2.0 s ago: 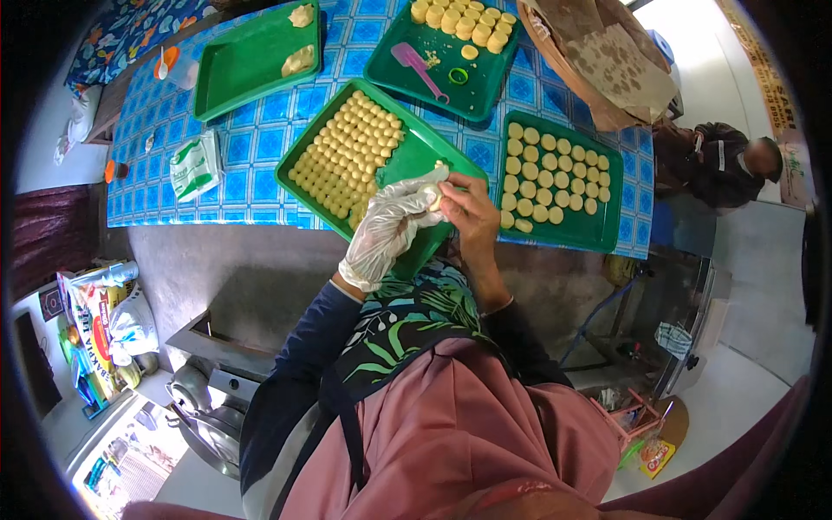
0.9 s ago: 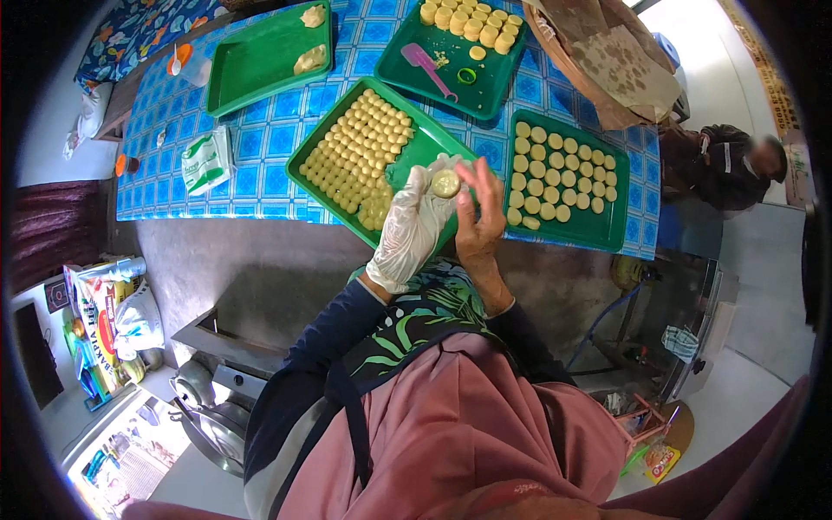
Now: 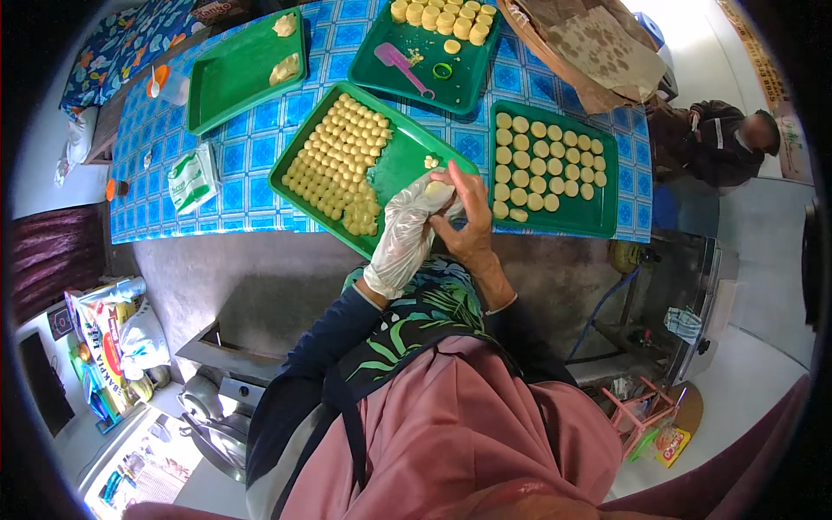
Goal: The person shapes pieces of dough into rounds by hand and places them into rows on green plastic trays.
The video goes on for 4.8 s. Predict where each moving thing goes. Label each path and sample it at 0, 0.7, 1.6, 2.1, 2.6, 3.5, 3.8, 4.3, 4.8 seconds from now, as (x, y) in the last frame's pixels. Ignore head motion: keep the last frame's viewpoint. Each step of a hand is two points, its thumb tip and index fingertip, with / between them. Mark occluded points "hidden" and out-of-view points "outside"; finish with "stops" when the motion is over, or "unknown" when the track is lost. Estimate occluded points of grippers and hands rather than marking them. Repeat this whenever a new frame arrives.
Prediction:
pale filled dough round: (437, 190) (476, 187) (519, 180) (591, 194) (597, 194) stops
left hand: (432, 184)/(450, 177) (454, 179)/(477, 168) (508, 180)/(507, 162) (526, 182)/(528, 162) (375, 186)/(387, 176) (355, 201)/(367, 189) (342, 218)/(355, 204) (291, 227)/(307, 213) (264, 238)/(282, 223)
right hand: (434, 213)/(450, 162) (463, 211)/(500, 171) (522, 200)/(538, 174) (587, 196)/(599, 184) (593, 197)/(597, 170) (587, 204)/(614, 176) (587, 195)/(611, 172) (447, 181)/(432, 167) (400, 209)/(400, 202)

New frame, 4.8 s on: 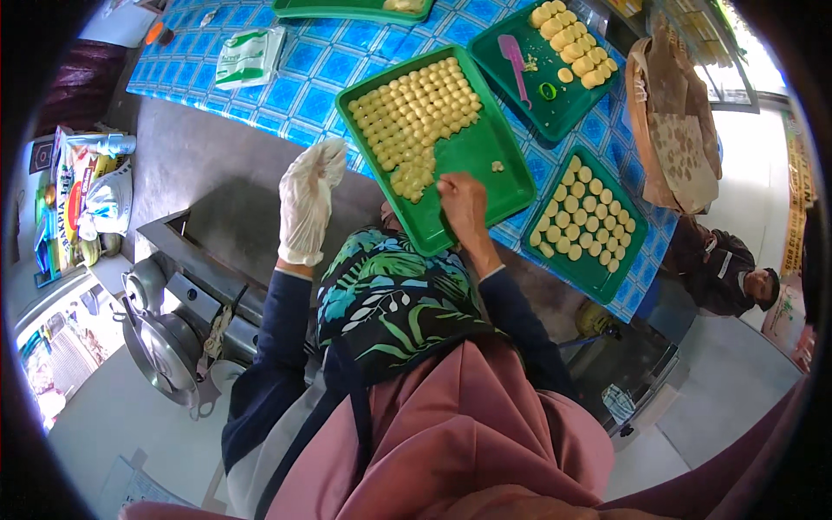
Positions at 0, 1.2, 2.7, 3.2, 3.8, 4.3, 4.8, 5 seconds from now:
pale dough piece: (442, 186) hidden hidden hidden hidden hidden (465, 171) (464, 169)
left hand: (309, 152)/(334, 146) (457, 212)/(471, 177) (461, 217)/(474, 178) (436, 219)/(453, 191) (426, 207)/(442, 186) (460, 201)/(466, 164) (465, 202)/(477, 173) (465, 211)/(476, 176)
right hand: (443, 188)/(447, 183) (473, 179)/(479, 159) (489, 195)/(482, 177) (468, 139)/(462, 112) (466, 140)/(459, 109) (485, 185)/(478, 164) (483, 204)/(475, 183) (532, 220)/(533, 202)

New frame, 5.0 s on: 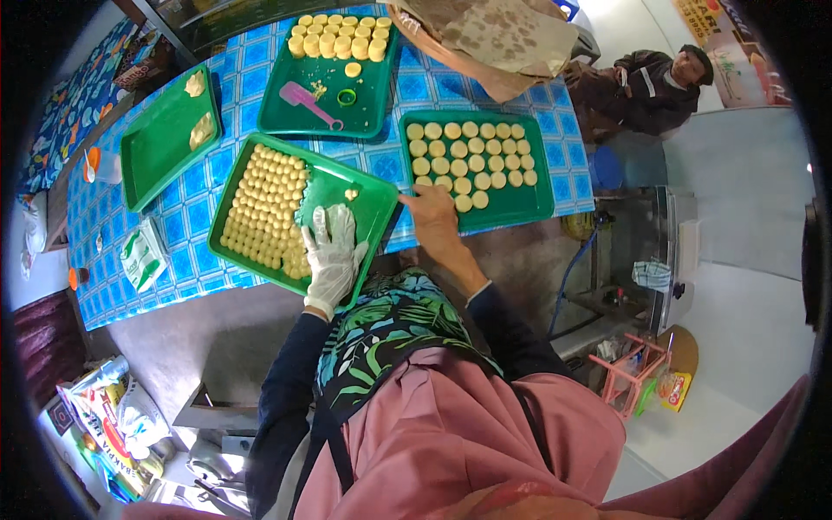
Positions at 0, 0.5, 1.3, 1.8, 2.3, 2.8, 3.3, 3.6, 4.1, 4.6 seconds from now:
left hand: (364, 245)/(349, 213) (358, 245)/(340, 219) (337, 234)/(334, 238) (329, 228)/(329, 234) (329, 233)/(327, 235) (330, 216)/(338, 223) (333, 226)/(341, 232) (340, 212)/(345, 208) (339, 216)/(344, 206) (330, 219)/(331, 208)
right hand: (416, 209)/(404, 195) (376, 81)/(370, 74) (344, 215)/(330, 194) (351, 223)/(343, 199) (351, 221)/(344, 201) (342, 224)/(339, 212) (343, 221)/(344, 213) (347, 208)/(343, 204) (357, 203)/(353, 207) (362, 228)/(346, 202)

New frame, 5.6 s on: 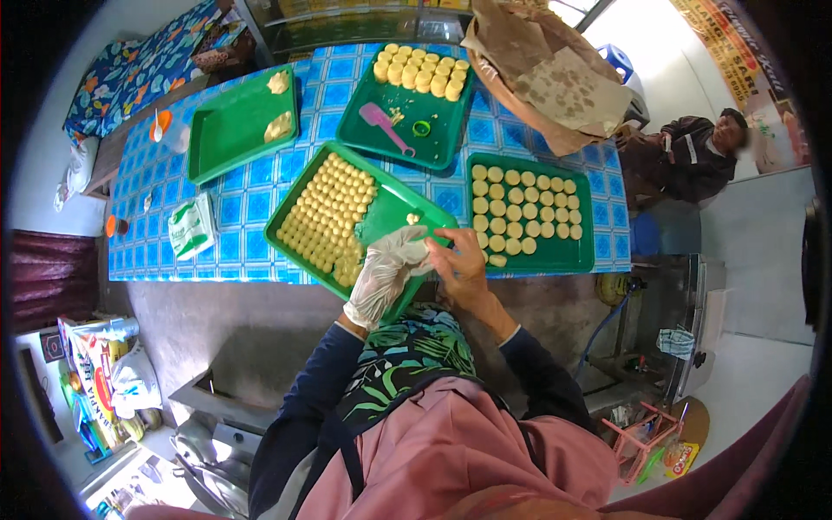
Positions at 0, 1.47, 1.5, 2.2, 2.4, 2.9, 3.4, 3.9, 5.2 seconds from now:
pale dough piece: (428, 247) (493, 220) (494, 220) (466, 234) (455, 236) (429, 238) (395, 235) (402, 240) (388, 233)
left hand: (421, 245)/(427, 229) (494, 223)/(493, 208) (493, 222)/(492, 208) (455, 229)/(460, 220) (440, 232)/(448, 222) (428, 245)/(431, 233) (394, 233)/(401, 223) (394, 238)/(400, 228) (342, 197)/(396, 181)
right hand: (431, 258)/(432, 239) (497, 233)/(491, 215) (497, 233)/(495, 212) (479, 209)/(462, 205) (460, 230)/(454, 222) (443, 239)/(442, 219) (406, 243)/(408, 229) (406, 238)/(401, 231) (388, 275)/(398, 232)

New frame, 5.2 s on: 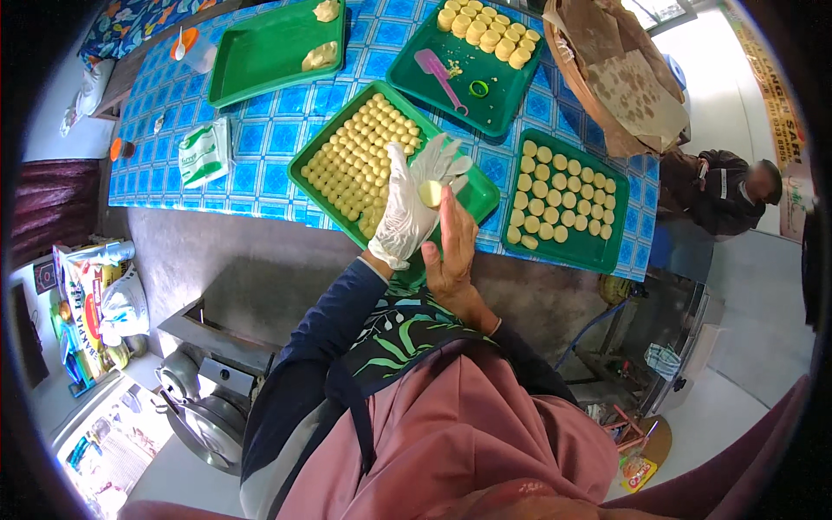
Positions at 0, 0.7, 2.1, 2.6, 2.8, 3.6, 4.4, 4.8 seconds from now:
pale dough piece: (430, 192) (471, 195) (557, 213) (555, 214) (558, 213) (559, 227) (566, 244) (542, 248)
left hand: (389, 144)/(447, 138) (451, 177)/(483, 169) (535, 204)/(544, 195) (540, 208)/(540, 197) (540, 208)/(542, 198) (544, 217)/(547, 208) (402, 192)/(415, 185) (380, 212)/(390, 205)
right hand: (427, 240)/(447, 196) (466, 219)/(499, 186) (537, 222)/(565, 191) (537, 224)/(540, 206) (543, 221)/(545, 206) (546, 225)/(549, 211) (564, 243)/(563, 233) (536, 251)/(539, 241)

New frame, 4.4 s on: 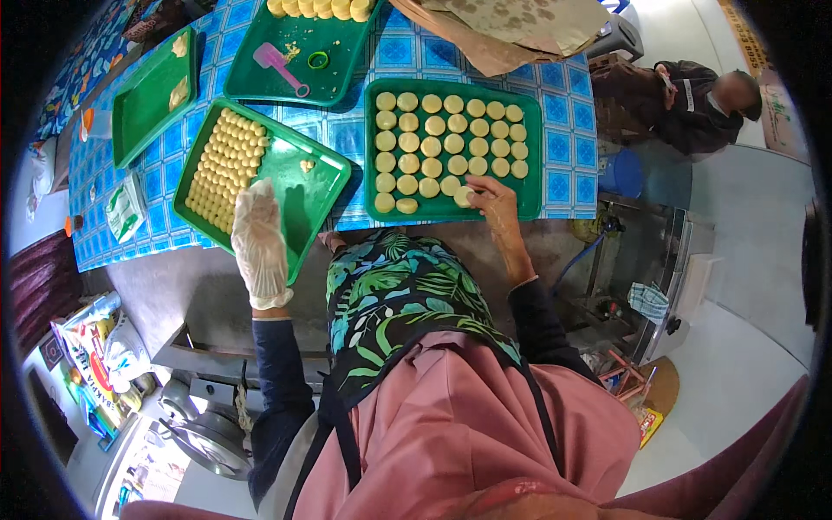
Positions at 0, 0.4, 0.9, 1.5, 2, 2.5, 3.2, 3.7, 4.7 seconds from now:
pale dough piece: (464, 196) (439, 206) (431, 204) (422, 208) stops
pale dough piece: hidden hidden hidden (274, 205) (298, 170) (295, 172) (291, 175) (297, 173) (296, 169)
left hand: (239, 200)/(255, 187) (234, 223)/(245, 212) (194, 254)/(203, 243) (169, 269)/(180, 253) (288, 209)/(285, 181) (290, 228)/(286, 198) (293, 223)/(284, 190) (299, 211)/(292, 183) (302, 209)/(282, 173)
right hand: (468, 194)/(468, 182) (439, 210)/(443, 198) (434, 202)/(446, 205) (272, 205)/(279, 200) (320, 181)/(307, 149) (292, 143)/(259, 129) (312, 150)/(287, 132) (328, 185)/(302, 170) (325, 187)/(303, 172)

